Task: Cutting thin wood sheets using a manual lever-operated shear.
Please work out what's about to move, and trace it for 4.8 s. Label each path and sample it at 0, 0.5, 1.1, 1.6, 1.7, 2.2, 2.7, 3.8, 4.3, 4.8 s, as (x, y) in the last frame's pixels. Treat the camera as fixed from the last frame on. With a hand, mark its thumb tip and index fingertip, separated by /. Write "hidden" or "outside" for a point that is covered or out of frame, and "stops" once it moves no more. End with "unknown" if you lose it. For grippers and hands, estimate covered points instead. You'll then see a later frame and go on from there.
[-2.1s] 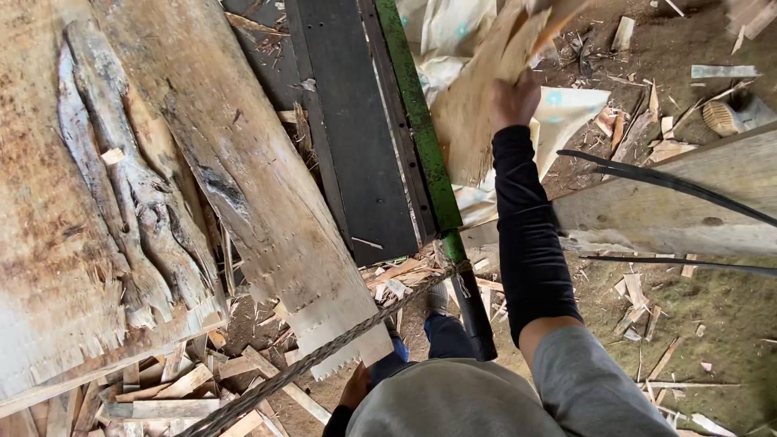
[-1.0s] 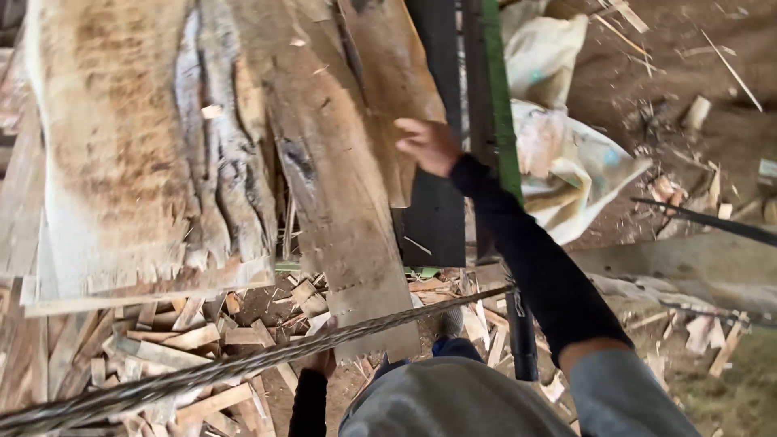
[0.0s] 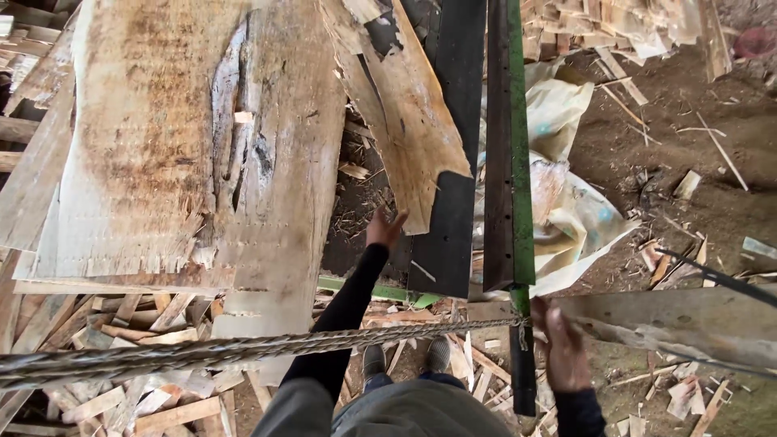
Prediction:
green shear lever with blade and black handle: (516, 182) (528, 182) (527, 203) (527, 203) (527, 203) (527, 203) (527, 203) (527, 203) (527, 203) (515, 215)
tan veneer sheet with forked end: (407, 109) (428, 120) (403, 182) (406, 195) (404, 191) (404, 199) (451, 214) (473, 180) (366, 178) (255, 235)
ragged brown veneer strip with split: hidden hidden hidden hidden hidden hidden (323, 155) (369, 138) stops
left hand: (408, 213)/(381, 204) (410, 191)/(400, 174) (387, 288)/(400, 290) (372, 257)/(371, 258) (370, 256)/(367, 257) (363, 237)/(362, 242) (334, 227)/(331, 228) (322, 296)/(367, 278) (325, 259)/(339, 248) (194, 316)/(177, 300)
right hand: (560, 311)/(543, 299) (507, 332)/(507, 318) (513, 365)/(521, 355) (444, 263)/(480, 241) (441, 253)/(474, 234) (435, 249)/(453, 250) (459, 266)/(476, 291) (459, 256)/(453, 260) (377, 271)/(374, 271) (516, 349)/(505, 322)

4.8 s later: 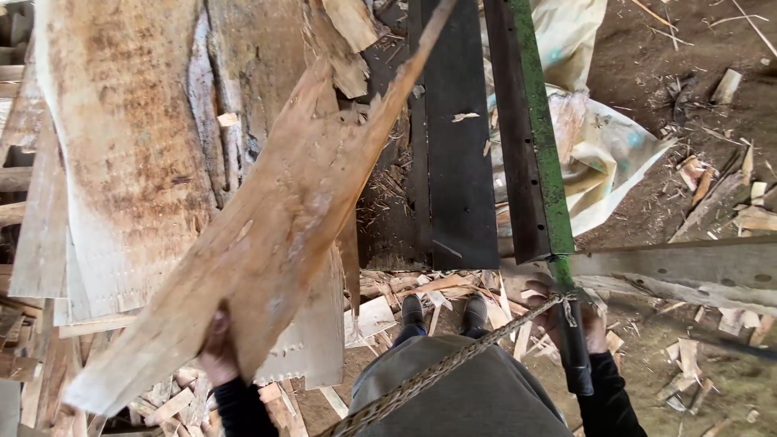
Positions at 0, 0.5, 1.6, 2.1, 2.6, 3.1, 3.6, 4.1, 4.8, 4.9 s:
green shear lever with blade and black handle: (544, 164) (561, 186) (523, 185) (549, 173) (547, 164) (541, 162) (542, 166) (529, 173) (525, 163) (532, 161)
tan veneer sheet with forked end: (267, 225) (349, 203) (380, 176) (380, 163) (390, 156) (451, 159) (463, 145) (465, 145) (401, 138) (383, 123)
left hand: (221, 314)/(202, 300) (262, 230)/(276, 216) (327, 176)/(328, 166) (276, 123)/(277, 137) (412, 194)/(407, 197) (426, 191)/(428, 183) (439, 172)/(436, 167) (443, 170)/(435, 167) (373, 161)/(370, 147) (355, 157)/(352, 145)
right hand: (552, 304)/(536, 278) (538, 329)/(560, 275) (514, 318)/(534, 292) (534, 322)/(554, 298) (529, 318)/(545, 312) (533, 318)/(543, 310) (532, 314)/(549, 298) (515, 314)/(530, 300) stops

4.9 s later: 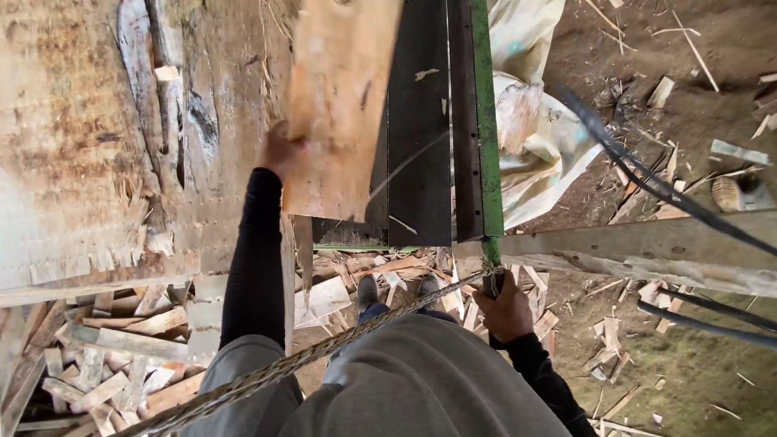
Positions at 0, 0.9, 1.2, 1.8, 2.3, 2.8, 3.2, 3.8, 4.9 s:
green shear lever with blade and black handle: (486, 146) (496, 163) (496, 163) (504, 167) (503, 170) (489, 169) (504, 167) (497, 161) (516, 161)
tan veneer sheet with forked end: (340, 109) (369, 181) (346, 164) (351, 200) (388, 175) (382, 171) (377, 169) (371, 143) (422, 134)
left hand: (311, 145)/(308, 133) (345, 230)/(342, 218) (307, 207)/(304, 195) (306, 191)/(302, 180) (347, 160)/(348, 142) (341, 156)/(344, 139) (340, 155)/(335, 130) (309, 173)/(316, 168) (403, 155)/(399, 154)
right hand: (474, 296)/(493, 286) (439, 253)/(436, 263) (471, 281)/(473, 285) (496, 313)/(506, 288) (496, 314)/(520, 286) (487, 307)/(506, 284) (491, 307)/(511, 297) (488, 310)/(508, 299) (505, 307)/(522, 294)

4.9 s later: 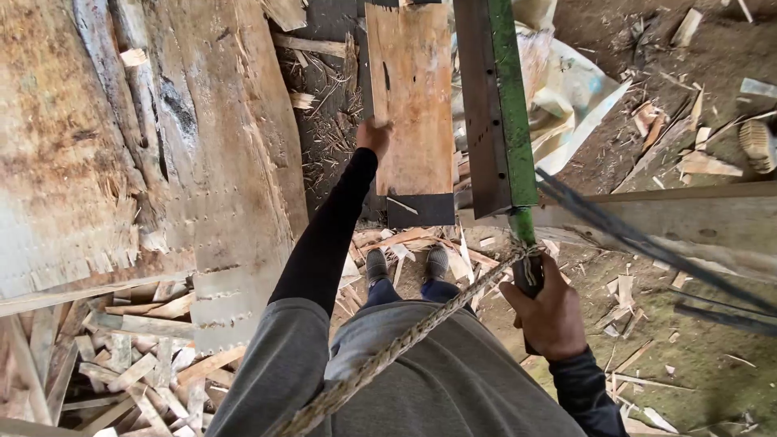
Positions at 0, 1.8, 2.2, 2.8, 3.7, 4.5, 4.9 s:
green shear lever with blade and black handle: (511, 127) hidden (449, 63) (398, 93) (460, 150) stops
tan veneer sheet with forked end: (410, 100) outside hidden hidden hidden hidden hidden
long grey-brown veneer sheet with dark knot: (218, 134) (218, 134) (165, 123) (166, 185) (129, 165) (176, 240) (176, 240)
ragged brown veneer strip with split: (273, 103) (273, 103) (273, 103) (273, 103) (242, 82) (287, 114) (289, 143)
pale jagged veneer scrap: (285, 12) (285, 12) (285, 12) (285, 12) (285, 12) (235, 64) (317, 171)
left hand: (391, 123)/(387, 123) outside (170, 294)/(155, 286) (198, 315)/(205, 302) (192, 324)/(196, 308) (298, 152)/(306, 145) (373, 240)/(374, 233)

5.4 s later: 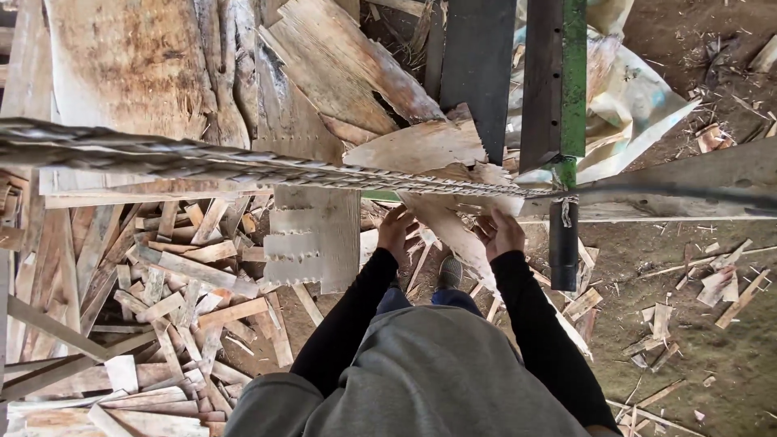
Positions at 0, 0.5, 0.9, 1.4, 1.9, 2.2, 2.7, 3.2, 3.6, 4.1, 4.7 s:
green shear lever with blade and black handle: (567, 97) (567, 97) (567, 97) (567, 97) (567, 97) (567, 97) (567, 97) (567, 97) (567, 97) (564, 76) (566, 85)
ragged brown veneer strip with split: (358, 103) (374, 118) (364, 119) (373, 133) (380, 130) (358, 135) (209, 230) (194, 251) (358, 144) (395, 99) (398, 114)
pale jagged veneer scrap: (425, 148) (477, 153) (509, 197) (509, 192) hidden hidden hidden hidden hidden hidden hidden
left hand: (412, 214)/(411, 207) (411, 205)/(413, 204) (390, 211)/(386, 208) (398, 217)/(401, 220) (389, 190)/(398, 192) (357, 179)/(369, 186) (163, 260)/(139, 241) (93, 308)/(94, 291) (324, 185)/(330, 191) (335, 165)/(335, 152) (322, 117)/(276, 105)
right hand: (496, 211)/(494, 214) (566, 240)/(562, 235) (579, 286)/(575, 280) (502, 219)/(501, 212) (478, 267)/(486, 263) (473, 262)/(474, 253) (387, 242)/(379, 222) (342, 232)/(321, 210) (497, 260)/(495, 247) (570, 233)/(553, 219) (540, 242)/(560, 228)

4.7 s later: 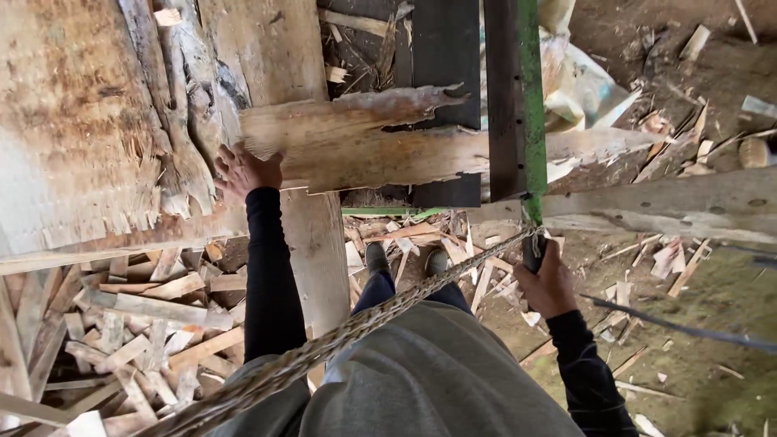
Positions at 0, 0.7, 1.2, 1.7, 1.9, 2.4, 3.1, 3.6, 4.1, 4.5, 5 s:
green shear lever with blade and black handle: (528, 115) (523, 122) (520, 130) (495, 135) (497, 129) (521, 127) (525, 144) (531, 131) (528, 132) (530, 132) (554, 125)
ragged brown veneer strip with split: (364, 143) (379, 148) (385, 131) (387, 137) (386, 136) (401, 126) (445, 112) (401, 100) (407, 98) (430, 106) (443, 103)
left hand: (285, 150)/(235, 141) (335, 133)/(304, 97) (344, 91)/(335, 78) (351, 103)/(344, 88) (346, 104)/(334, 93) (371, 154)/(367, 150) (409, 135)/(401, 140) (414, 139)/(378, 117) (412, 131)/(413, 130) (402, 144)/(406, 138) (409, 133)/(406, 140)
right hand: (516, 266)/(534, 250) (511, 272)/(531, 253) (505, 274)/(529, 247) (486, 272)/(510, 245) (478, 270)/(498, 251) (499, 283)/(521, 257) (497, 286)/(517, 265) (498, 284)/(512, 275) (498, 287)/(514, 276) (502, 278)/(515, 267) (530, 280)/(546, 257)

